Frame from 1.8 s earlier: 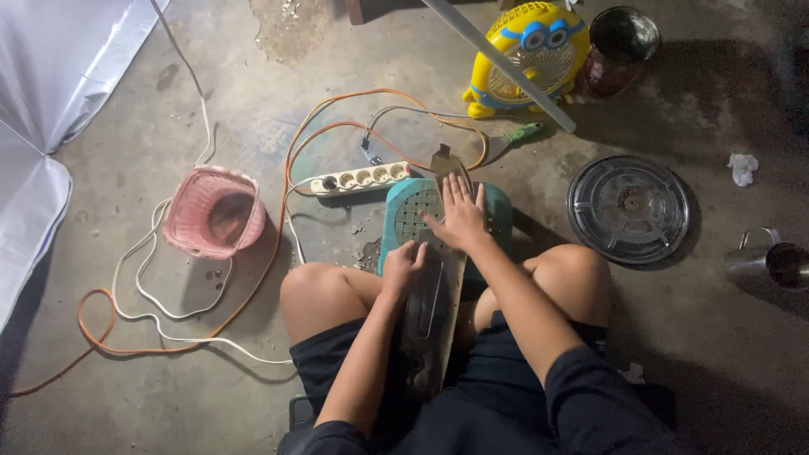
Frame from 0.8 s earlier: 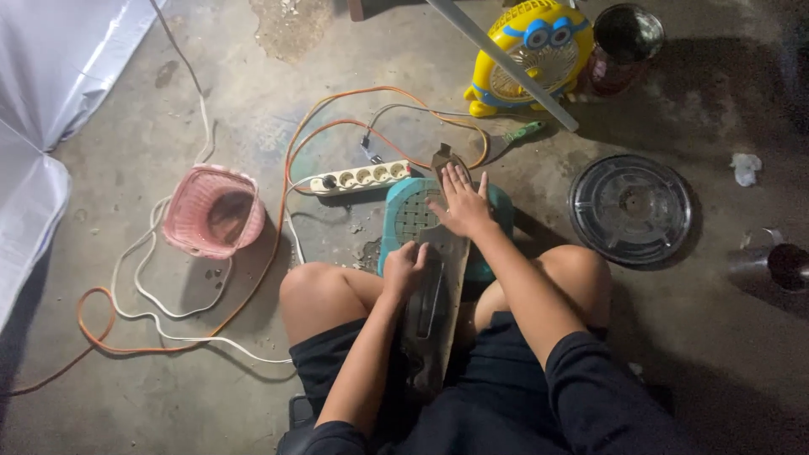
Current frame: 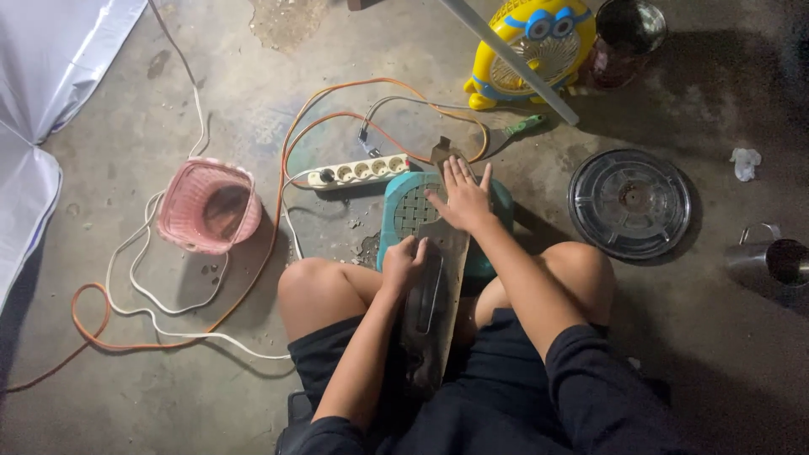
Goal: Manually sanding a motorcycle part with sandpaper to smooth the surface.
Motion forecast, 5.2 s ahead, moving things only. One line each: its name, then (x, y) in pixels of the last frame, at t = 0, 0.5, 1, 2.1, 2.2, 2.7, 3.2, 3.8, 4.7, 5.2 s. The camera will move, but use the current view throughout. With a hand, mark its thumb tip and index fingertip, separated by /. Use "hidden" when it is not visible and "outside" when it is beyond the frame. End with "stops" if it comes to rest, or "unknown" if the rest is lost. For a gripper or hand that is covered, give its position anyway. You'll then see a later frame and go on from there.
right hand: (426, 194)/(446, 162) (427, 197)/(445, 165) (425, 198)/(447, 169) (423, 215)/(450, 187) (424, 198)/(447, 165) (426, 197)/(449, 167) (421, 196)/(446, 165) (423, 195)/(449, 166) (426, 208)/(451, 173) (426, 208)/(449, 172)

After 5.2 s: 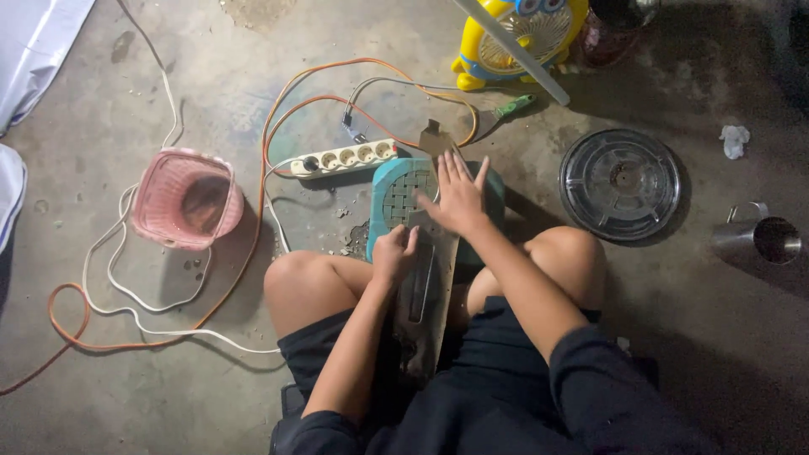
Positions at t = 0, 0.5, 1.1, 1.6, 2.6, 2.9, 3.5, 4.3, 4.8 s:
left hand: (414, 230)/(408, 244) (414, 231)/(409, 246) (414, 231)/(406, 247) (412, 231)/(403, 247) (423, 215)/(407, 229) stops
right hand: (417, 196)/(440, 158) (415, 198)/(442, 161) (409, 182)/(433, 149) (413, 188)/(437, 154) (415, 184)/(438, 153) (411, 174)/(434, 144) (423, 204)/(443, 170) (422, 208)/(449, 172) (418, 179)/(436, 146)

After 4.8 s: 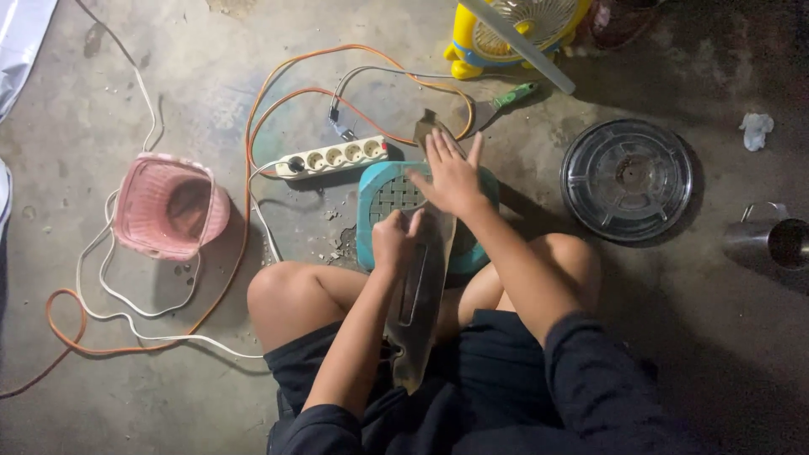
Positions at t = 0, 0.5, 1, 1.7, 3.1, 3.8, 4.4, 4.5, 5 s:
right hand: (409, 175)/(428, 136) (406, 189)/(436, 153) (416, 201)/(435, 157) (414, 203)/(436, 161) (404, 193)/(437, 160) (409, 190)/(435, 156) (409, 168)/(429, 136) (405, 179)/(430, 145) (412, 199)/(440, 168)

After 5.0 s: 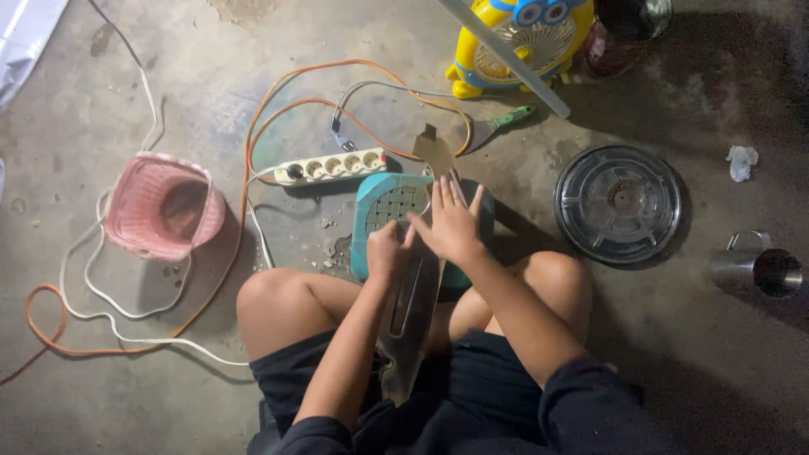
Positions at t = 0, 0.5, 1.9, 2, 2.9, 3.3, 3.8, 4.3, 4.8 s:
right hand: (409, 214)/(438, 184) (403, 184)/(430, 154) (410, 209)/(441, 175) (405, 186)/(435, 153) (409, 203)/(434, 170) (401, 207)/(432, 174) (406, 230)/(435, 195) (406, 204)/(436, 172) (404, 187)/(433, 159)

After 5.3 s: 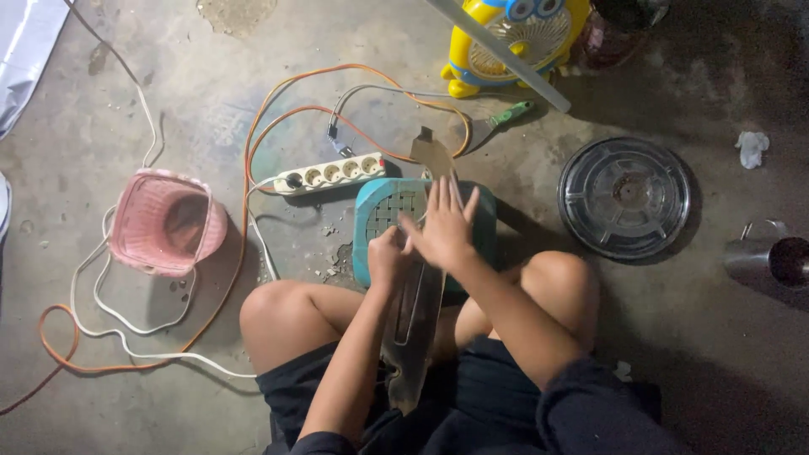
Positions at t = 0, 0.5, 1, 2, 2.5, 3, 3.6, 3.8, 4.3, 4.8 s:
right hand: (400, 214)/(435, 185) (406, 231)/(437, 197) (409, 200)/(434, 170) (408, 205)/(435, 172) (409, 223)/(438, 193) (411, 233)/(440, 201) (406, 187)/(437, 160) (407, 222)/(439, 194) (408, 205)/(441, 176) (410, 207)/(442, 180)

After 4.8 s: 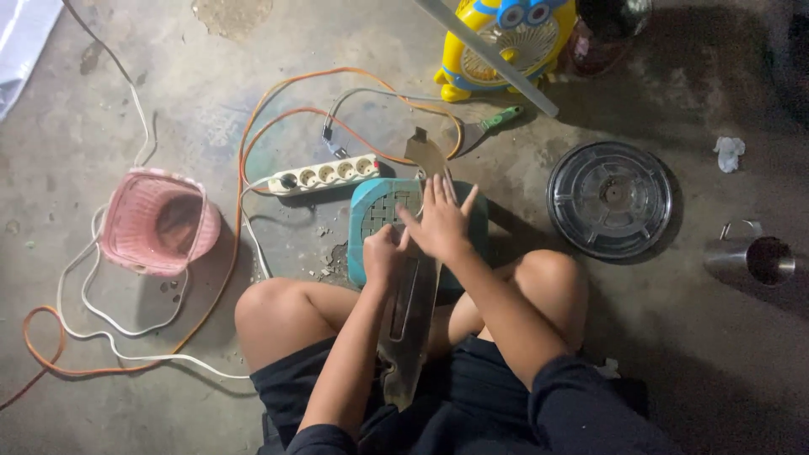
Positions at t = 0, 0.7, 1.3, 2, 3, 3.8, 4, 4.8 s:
right hand: (399, 207)/(430, 181) (398, 221)/(428, 189) (402, 220)/(431, 192) (398, 198)/(426, 168) (395, 211)/(428, 183) (396, 191)/(423, 160) (403, 224)/(431, 192) (399, 218)/(425, 188)

